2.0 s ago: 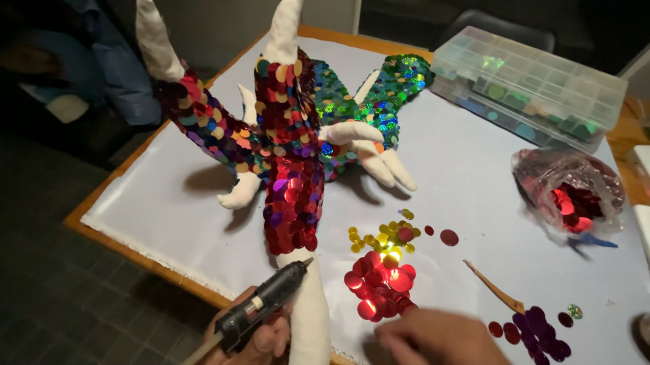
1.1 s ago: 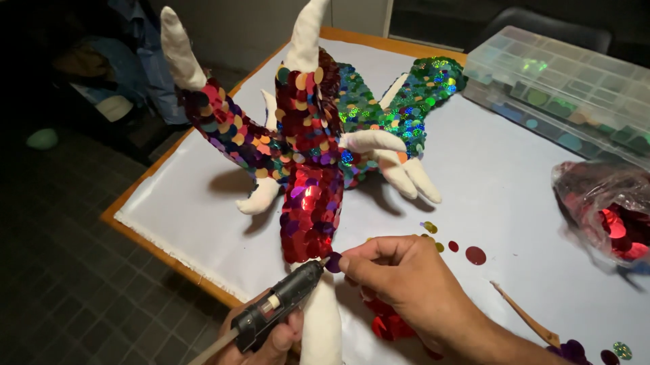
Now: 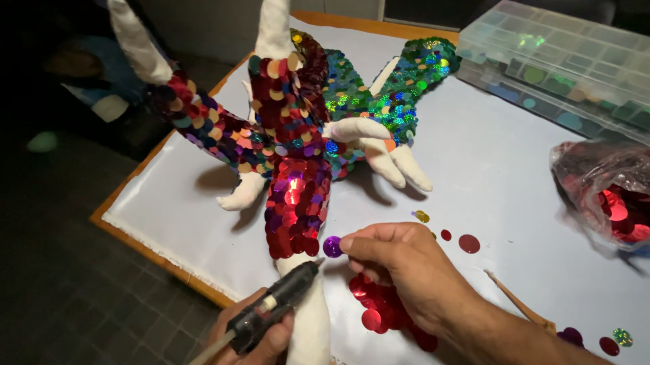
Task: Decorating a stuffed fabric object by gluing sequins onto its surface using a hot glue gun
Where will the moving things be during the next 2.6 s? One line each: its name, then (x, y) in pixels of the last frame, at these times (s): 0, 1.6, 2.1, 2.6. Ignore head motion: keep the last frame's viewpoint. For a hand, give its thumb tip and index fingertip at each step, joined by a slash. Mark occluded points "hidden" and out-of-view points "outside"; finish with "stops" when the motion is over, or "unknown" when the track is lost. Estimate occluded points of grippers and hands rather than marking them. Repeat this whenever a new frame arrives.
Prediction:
right hand: (342, 245)/(341, 256) (357, 269)/(318, 251) (357, 278)/(340, 225) (362, 272)/(339, 232)

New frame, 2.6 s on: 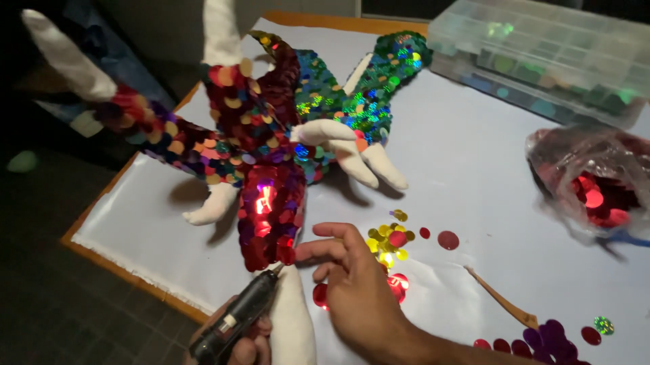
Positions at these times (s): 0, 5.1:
right hand: (338, 276)/(313, 235) (439, 314)/(439, 317)

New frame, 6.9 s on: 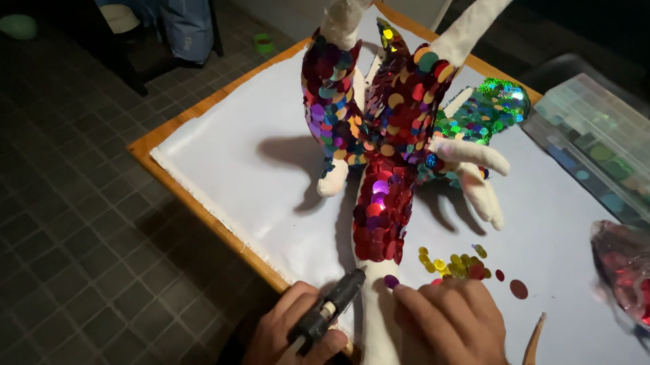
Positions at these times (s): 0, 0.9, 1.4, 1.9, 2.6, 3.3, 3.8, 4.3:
black hot glue gun: (327, 310) (324, 309) (317, 308) (308, 305) (309, 318) (294, 313) (319, 329) (337, 322)
purple sequin: (391, 282) (373, 272) (365, 264) stops
left hand: (345, 333)/(330, 318) (339, 332)/(325, 319) (328, 329)/(323, 316) (323, 321)/(315, 319) (317, 338)/(323, 323) (288, 325)/(303, 308) (327, 340)/(330, 329) (356, 351)/(347, 329)
right hand: (390, 297)/(399, 292) (379, 283)/(380, 287) (401, 307)/(371, 277) (377, 304)/(371, 279) (443, 300)/(426, 267) outside outside (428, 295)/(418, 295)

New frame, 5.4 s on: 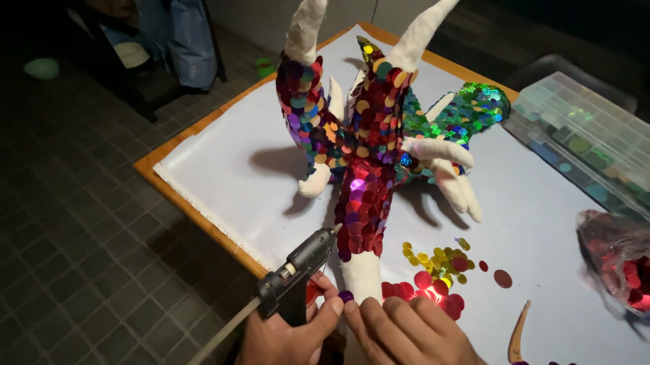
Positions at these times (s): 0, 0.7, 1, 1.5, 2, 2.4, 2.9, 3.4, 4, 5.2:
black hot glue gun: (296, 274) (326, 317) (326, 314) (326, 316) (307, 309) (300, 301) (298, 301) (302, 301) (289, 311) (308, 310)
purple sequin: (345, 297) (365, 263) (367, 266) (368, 267) (356, 260) (355, 257) (358, 259) (355, 257) hidden (352, 256)
purple sequin: hidden hidden hidden hidden hidden hidden hidden hidden outside (357, 328)
left hand: (335, 298)/(330, 288) (343, 337)/(335, 326) (346, 342)/(330, 320) (338, 344)/(324, 322) (321, 324)/(316, 311) (310, 321)/(312, 299) (310, 317)/(306, 303) (317, 321)/(312, 298) (287, 317)/(290, 312) (350, 326)/(342, 323)
right hand: (368, 308)/(349, 303) (379, 267)/(374, 271) (376, 268)/(374, 279) (377, 270)/(373, 274) (356, 272)/(363, 266) (355, 268)/(358, 268) (359, 284)/(356, 259) (373, 295)/(356, 256) outside (364, 324)/(361, 335)

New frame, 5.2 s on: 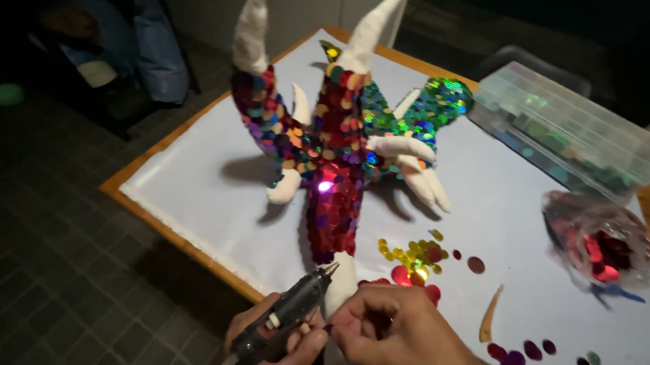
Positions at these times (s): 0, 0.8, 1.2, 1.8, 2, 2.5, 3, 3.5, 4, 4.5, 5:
black hot glue gun: (281, 316) (275, 290) (301, 323) (311, 326) (311, 325) (314, 327) (313, 327) (282, 312) (281, 307) (280, 308) (259, 317)
purple sequin: (329, 330) (331, 303) (359, 264) (353, 273) (354, 273) (353, 272) (355, 270) (330, 260) (326, 260) (327, 256) hidden
left hand: (324, 328)/(316, 325) (321, 306)/(314, 294) (315, 357)/(322, 326) (326, 346)/(319, 332) (327, 346)/(317, 332) (333, 343)/(316, 341) (327, 344)/(314, 340) (293, 329)/(300, 321) (291, 321)/(302, 309) (291, 322)/(309, 301) (275, 334)/(281, 331)
right hand: (336, 325)/(333, 336) (340, 312)/(338, 309) (367, 271)/(366, 277) (361, 275)/(358, 288) (362, 274)/(359, 285) (361, 275)/(358, 288) (362, 274)/(359, 281) (331, 273)/(339, 265) (340, 275)/(334, 257) (351, 289)/(333, 253) (549, 292)/(548, 289)

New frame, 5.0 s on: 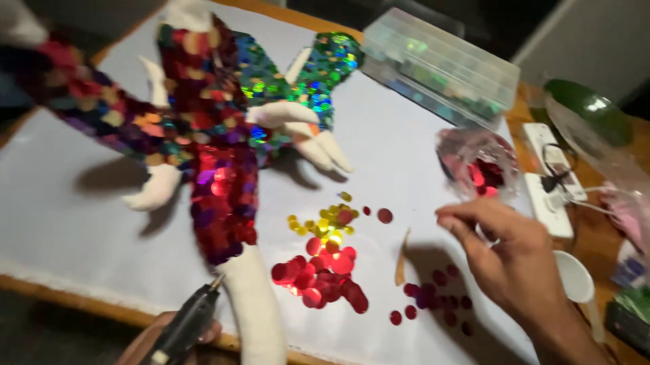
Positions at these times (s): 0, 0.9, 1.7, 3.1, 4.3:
black hot glue gun: (183, 328) (221, 321) (188, 300) (161, 293) (222, 314)
purple sequin: hidden hidden (256, 272) (240, 282) (262, 248)
left hand: (206, 340)/(215, 334) (211, 332)/(232, 310) (238, 306)/(229, 288) (229, 282)/(224, 284) (245, 320)/(242, 315)
right hand: (439, 225)/(438, 222) (417, 300)/(411, 293) (260, 272)/(251, 276) (250, 281)/(249, 286) (272, 249)/(266, 255)

